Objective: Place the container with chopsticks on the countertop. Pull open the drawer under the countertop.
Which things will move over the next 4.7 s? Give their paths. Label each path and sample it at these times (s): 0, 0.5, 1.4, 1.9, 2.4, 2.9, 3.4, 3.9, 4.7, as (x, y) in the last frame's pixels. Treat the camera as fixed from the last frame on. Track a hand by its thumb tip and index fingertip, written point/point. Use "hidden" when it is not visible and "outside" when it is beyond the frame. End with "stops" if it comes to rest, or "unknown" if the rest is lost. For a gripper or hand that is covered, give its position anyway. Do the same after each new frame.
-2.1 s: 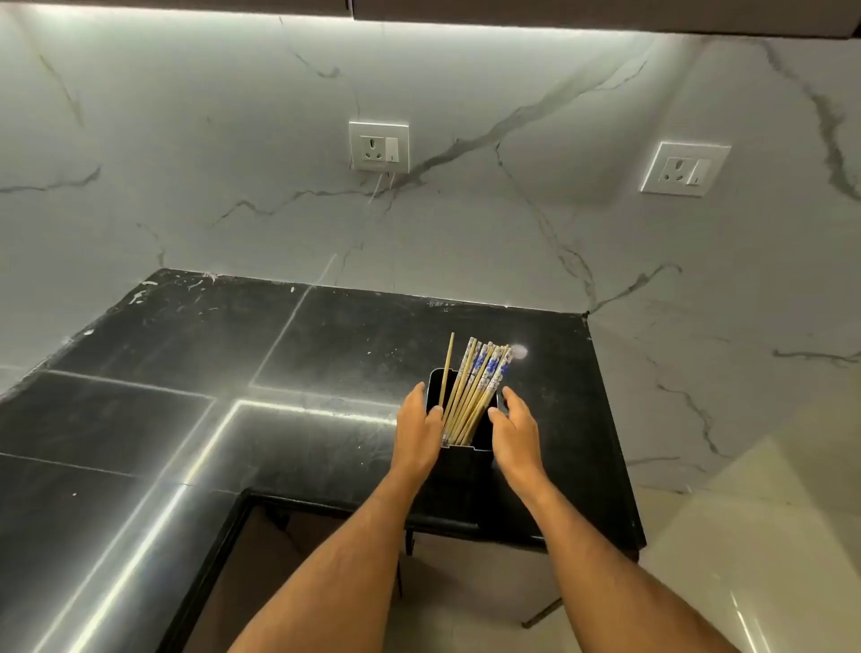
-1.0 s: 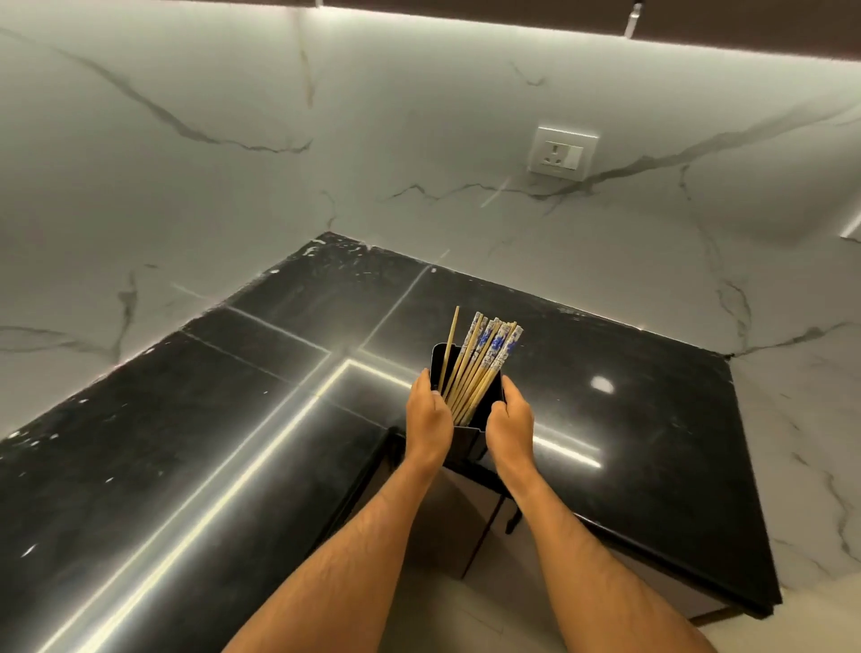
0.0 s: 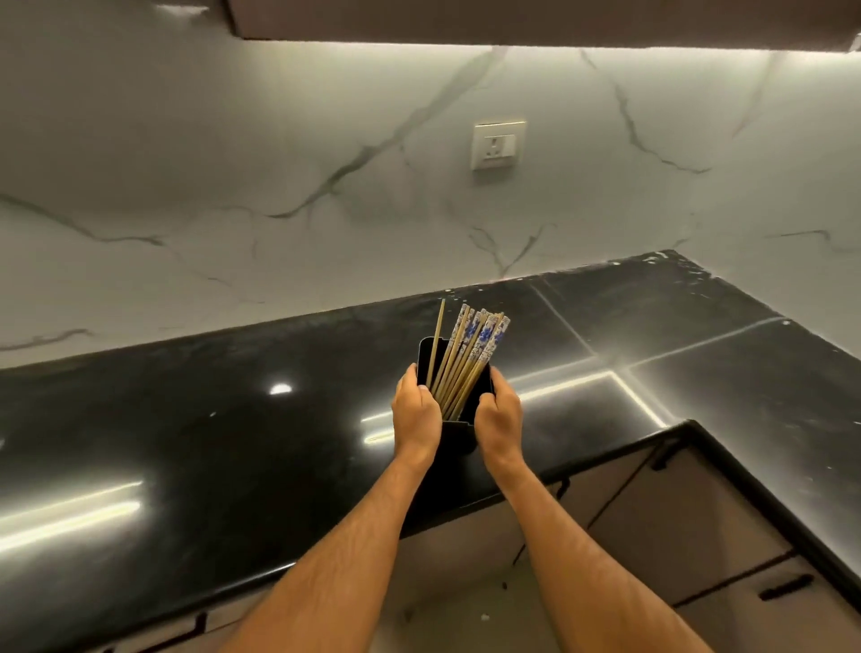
black chopstick container: (455, 404) (219, 465) (85, 503) (99, 492) (102, 499) stops
kitchen drawer with white interior: hidden (268, 597) (268, 597) (268, 597) (268, 597) (268, 597) (258, 577) (260, 572) (254, 597)
left hand: (417, 384)/(430, 372) (165, 446)/(182, 425) (24, 501)/(51, 482) (45, 484)/(66, 461) (5, 537)/outside outside outside/(129, 652) outside/(147, 641) outside
right hand: (487, 392)/(465, 371) (250, 438)/(227, 425) (112, 479)/(83, 467) (123, 468)/(90, 454) (117, 509)/(138, 465) outside/(108, 618) outside/(168, 643) outside/(175, 638) outside

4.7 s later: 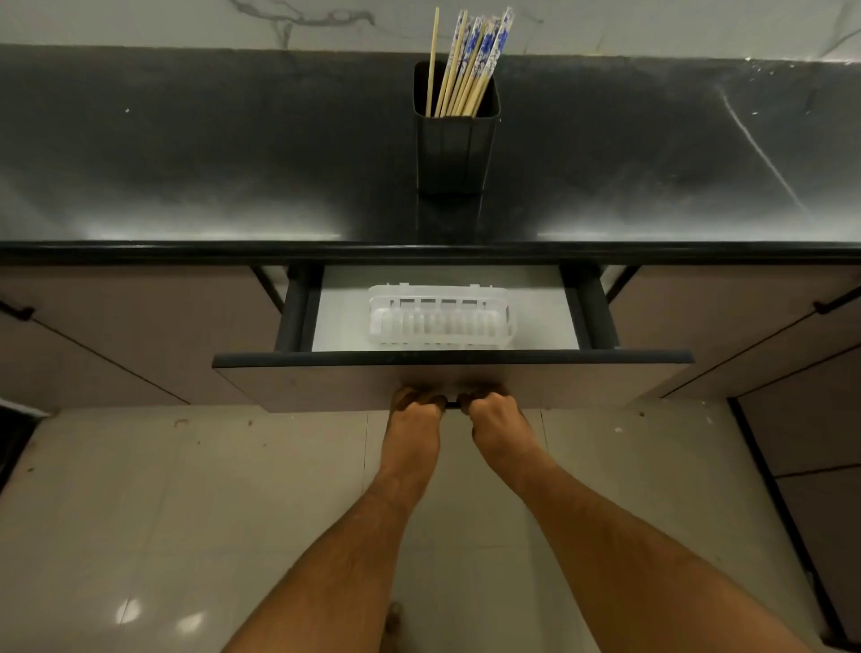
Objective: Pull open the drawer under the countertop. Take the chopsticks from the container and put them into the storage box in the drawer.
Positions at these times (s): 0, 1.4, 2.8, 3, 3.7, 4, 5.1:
kitchen drawer with white interior: (449, 337) (450, 388) (467, 374) stops
left hand: (426, 416)/(434, 413) (439, 640)/(441, 608) (489, 365)/(459, 296) (473, 280)/(457, 221) (471, 50)/(464, 26) (488, 38)/(482, 20) (488, 79)/(491, 52)
right hand: (471, 418)/(464, 412) (474, 646)/(467, 611) (544, 392)/(565, 330) (539, 304)/(559, 257) (518, 64)/(534, 44) (513, 36)/(527, 23) (493, 63)/(490, 61)

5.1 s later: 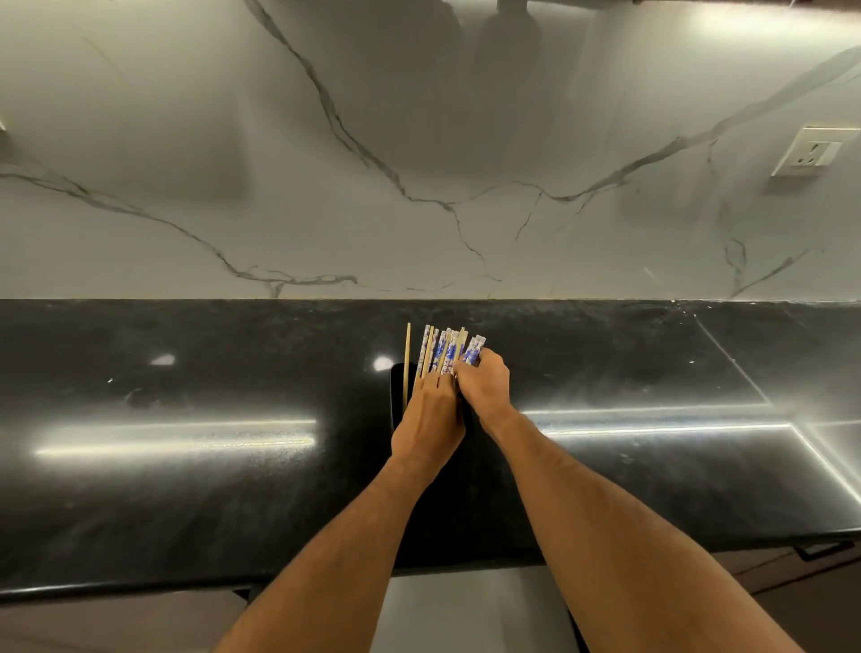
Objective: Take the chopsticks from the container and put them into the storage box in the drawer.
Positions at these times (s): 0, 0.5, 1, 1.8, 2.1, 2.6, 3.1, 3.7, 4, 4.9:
bunch of blue-patterned wooden chopsticks: (467, 361) (465, 359) (460, 358) (454, 339) (458, 330) (452, 379) (412, 365) (410, 366) (432, 427) (434, 469)
left hand: (459, 396)/(461, 370) (459, 394)/(459, 374) (453, 389)/(453, 375) (461, 356)/(460, 355) (464, 323)/(473, 340) (444, 385)/(453, 405) (407, 335)/(427, 333) (409, 347)/(429, 344) (454, 406)/(471, 415) (479, 445)/(484, 459)
right hand: (463, 366)/(460, 361) (450, 358)/(454, 353) (451, 358)/(448, 359) (452, 305)/(448, 310) (473, 284)/(471, 281) (524, 259)/(530, 246) (470, 340)/(479, 335) (436, 379)/(437, 377) (465, 300)/(460, 306) (480, 377)/(466, 390)

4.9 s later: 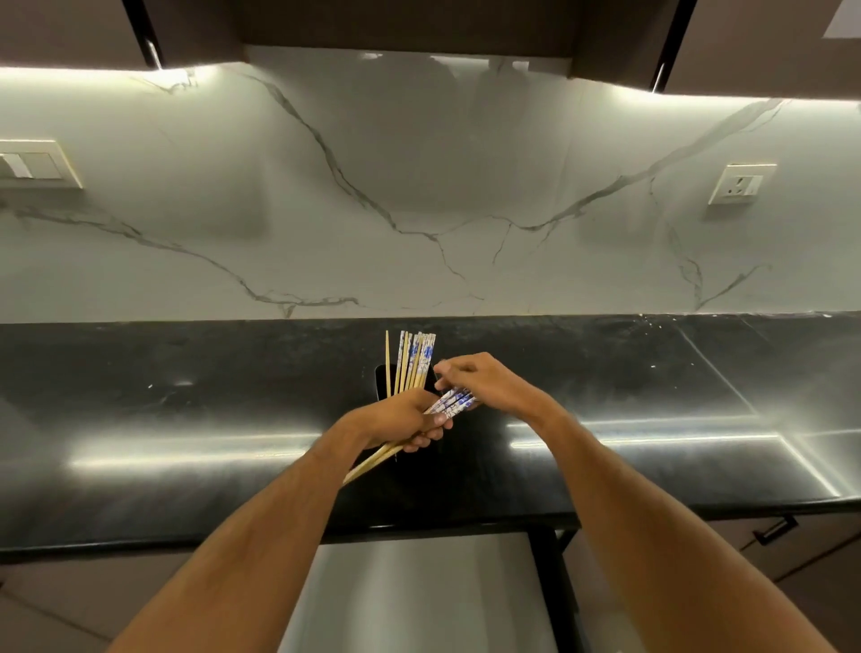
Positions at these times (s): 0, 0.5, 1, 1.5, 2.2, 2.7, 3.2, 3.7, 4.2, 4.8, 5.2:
bunch of blue-patterned wooden chopsticks: (408, 436) (434, 468) (432, 611) outside outside outside outside outside outside outside hidden
left hand: (443, 418)/(447, 429) (431, 474)/(428, 475) (405, 606)/(408, 607) outside outside outside outside outside outside (378, 603)/(372, 547) (413, 426)/(408, 402)
right hand: (441, 363)/(434, 376) (480, 449)/(477, 460) (472, 603)/(471, 614) outside outside outside outside outside outside (443, 603)/(462, 545) (443, 419)/(456, 386)

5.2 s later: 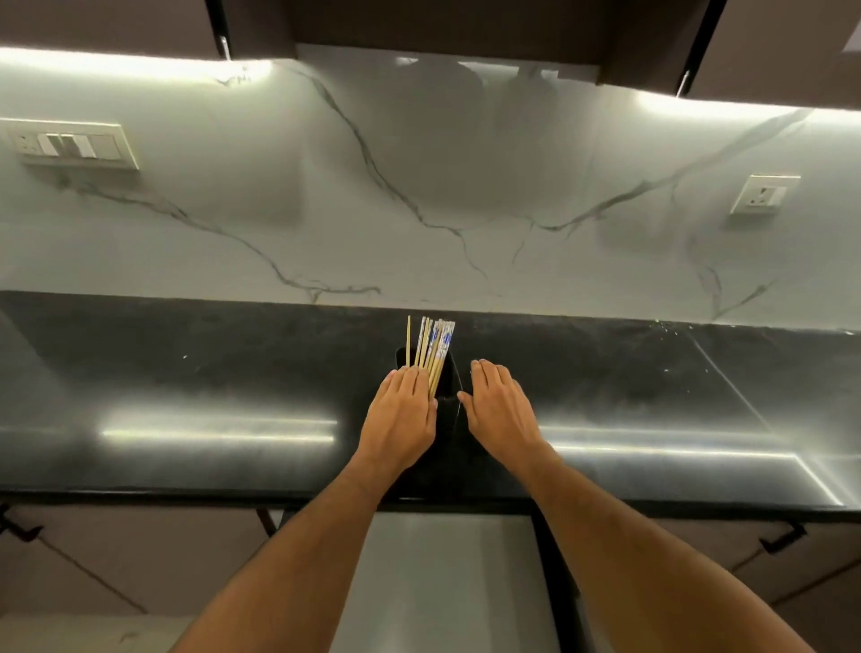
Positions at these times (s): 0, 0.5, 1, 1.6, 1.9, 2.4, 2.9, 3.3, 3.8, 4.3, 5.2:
bunch of blue-patterned wooden chopsticks: hidden hidden (446, 336) (447, 351) (447, 340) (446, 301) (447, 334) (450, 355) (450, 362) (436, 371) (421, 506)
left hand: (432, 399)/(428, 378) (442, 354)/(441, 345) (442, 356)/(441, 342) (444, 355)/(440, 341) (442, 347)/(442, 334) (453, 301)/(461, 310) (460, 328)/(465, 339) (464, 348)/(470, 356) (465, 353)/(472, 362) (439, 387)/(439, 383) (392, 517)/(405, 501)
right hand: (460, 395)/(474, 366) (447, 338)/(454, 325) (443, 334)/(450, 327) (448, 331)/(454, 326) (448, 320)/(455, 314) (462, 263)/(466, 254) (469, 290)/(475, 266) (469, 306)/(475, 277) (471, 310)/(477, 285) (475, 330)/(498, 307) (449, 518)/(443, 512)

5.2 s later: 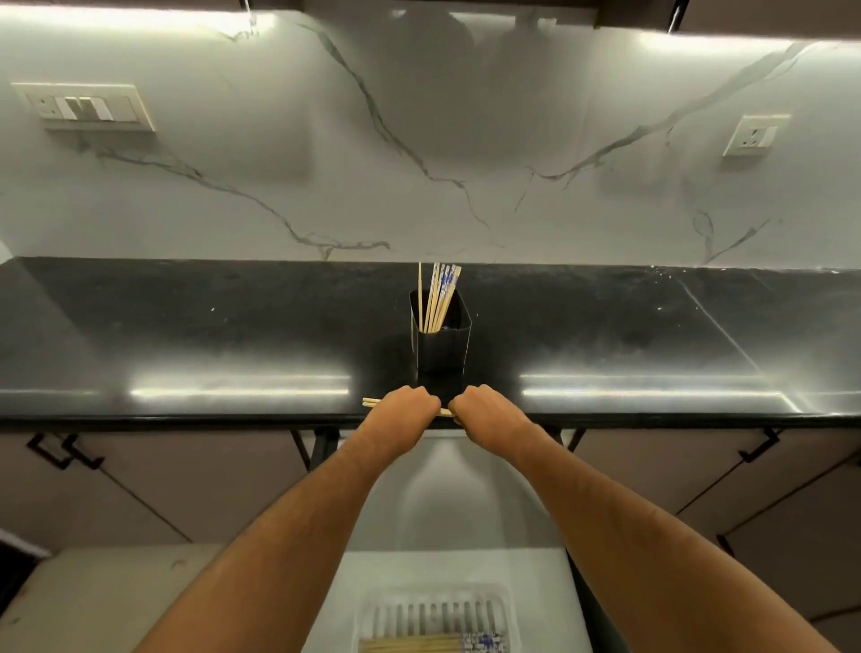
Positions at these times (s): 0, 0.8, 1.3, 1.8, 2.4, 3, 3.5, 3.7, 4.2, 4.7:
bunch of blue-patterned wooden chopsticks: (441, 411) (443, 596) (435, 610) (435, 611) (435, 620) (436, 622) (434, 622) (434, 622) (434, 622) hidden
left hand: (417, 424)/(426, 412) (404, 616)/(410, 604) (399, 621)/(408, 613) (406, 628)/(412, 604) (406, 632)/(412, 604) (406, 630)/(409, 604) (398, 602)/(406, 593) (390, 573)/(399, 556) (398, 452)/(396, 414) (427, 336)/(419, 298)
right hand: (465, 422)/(460, 418) (487, 598)/(479, 603) (470, 621)/(463, 618) (469, 628)/(462, 617) (466, 623)/(457, 611) (475, 624)/(459, 611) (491, 598)/(472, 580) (501, 573)/(479, 547) (478, 465)/(487, 424) (480, 345)/(494, 306)

